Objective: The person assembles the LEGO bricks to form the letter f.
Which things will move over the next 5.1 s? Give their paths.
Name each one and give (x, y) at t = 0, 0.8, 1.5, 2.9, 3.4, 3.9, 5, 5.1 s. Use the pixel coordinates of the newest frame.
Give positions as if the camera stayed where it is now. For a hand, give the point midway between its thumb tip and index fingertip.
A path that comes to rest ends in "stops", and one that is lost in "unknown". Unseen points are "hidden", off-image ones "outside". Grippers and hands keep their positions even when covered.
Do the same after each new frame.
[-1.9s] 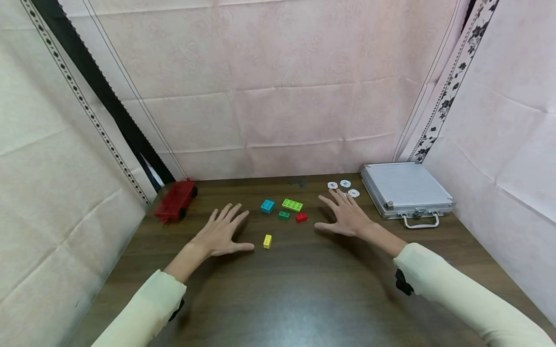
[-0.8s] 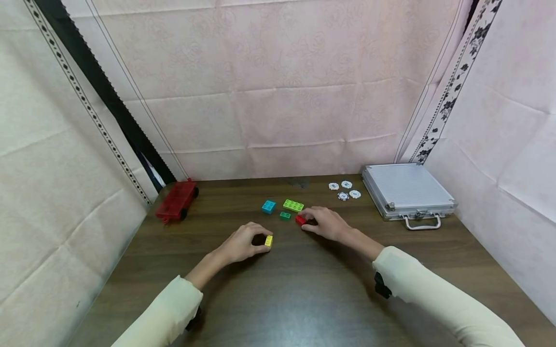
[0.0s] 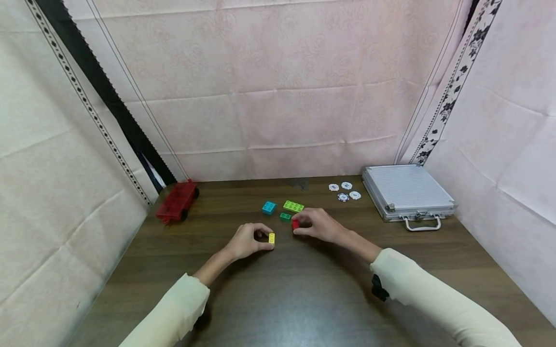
small red LEGO brick: (295, 225) (275, 233) (271, 234) stops
long lime green LEGO brick: (294, 206) (294, 206) (294, 206) (294, 206) (292, 206) (292, 207) (290, 220) (287, 222)
right hand: (291, 226) (270, 236) (266, 236) (284, 217) (292, 207) (291, 208) (289, 220) (285, 222)

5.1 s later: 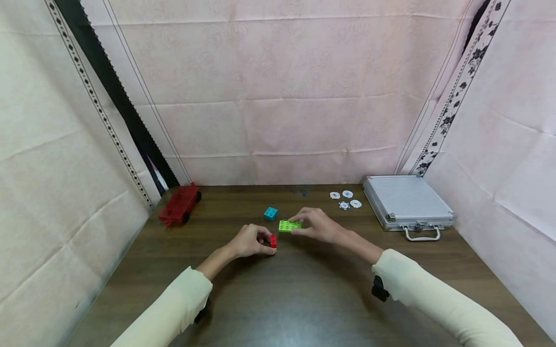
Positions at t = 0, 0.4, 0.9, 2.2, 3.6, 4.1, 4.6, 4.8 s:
long lime green LEGO brick: (289, 227) (280, 233) (276, 237) (273, 236) (271, 236) stops
small dark green LEGO brick: hidden hidden hidden (286, 223) (288, 224) (278, 225) (268, 231) (268, 231)
right hand: (288, 227) (278, 236) (273, 238) (286, 222) (284, 224) (274, 226) (265, 233) (264, 233)

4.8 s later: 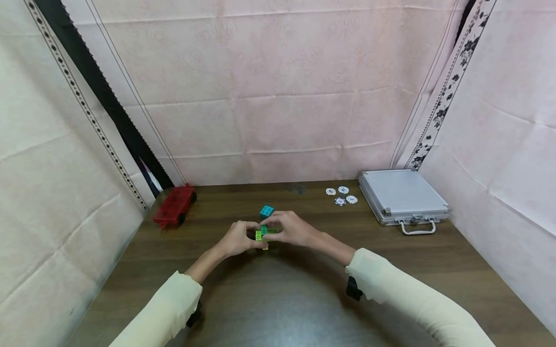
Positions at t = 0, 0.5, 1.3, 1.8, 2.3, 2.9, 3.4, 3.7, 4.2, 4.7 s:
square turquoise LEGO brick: (267, 211) (267, 211) (267, 211) (267, 211) (267, 212) (272, 215) (290, 220) (296, 225) (292, 225) (276, 221)
right hand: (260, 233) (260, 233) (267, 223) (274, 212) (269, 210) (273, 215) (287, 221) (289, 225) (286, 225) (271, 223)

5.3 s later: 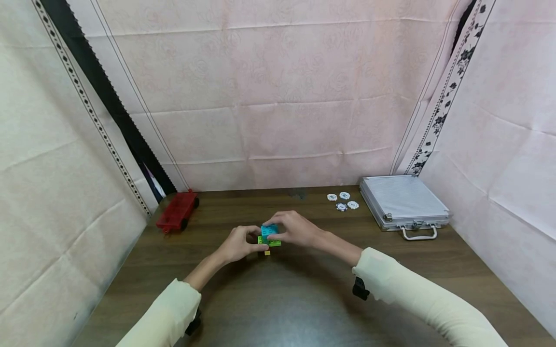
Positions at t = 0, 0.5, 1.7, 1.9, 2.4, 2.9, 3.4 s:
small yellow LEGO brick: (268, 254) (267, 253) (267, 253) (267, 253) (272, 251) (290, 247) (288, 243)
long lime green LEGO brick: (270, 243) (271, 243) (270, 243) (271, 243) (274, 240) (291, 233) (289, 230)
square turquoise LEGO brick: (269, 231) (270, 231) (271, 232) (270, 231) (276, 230) (292, 221) (290, 221)
left hand: (266, 241) (266, 241) (266, 240) (266, 241) (272, 238) (286, 228) (285, 225)
right hand: (264, 233) (264, 233) (265, 233) (265, 234) (272, 230) (291, 220) (293, 221)

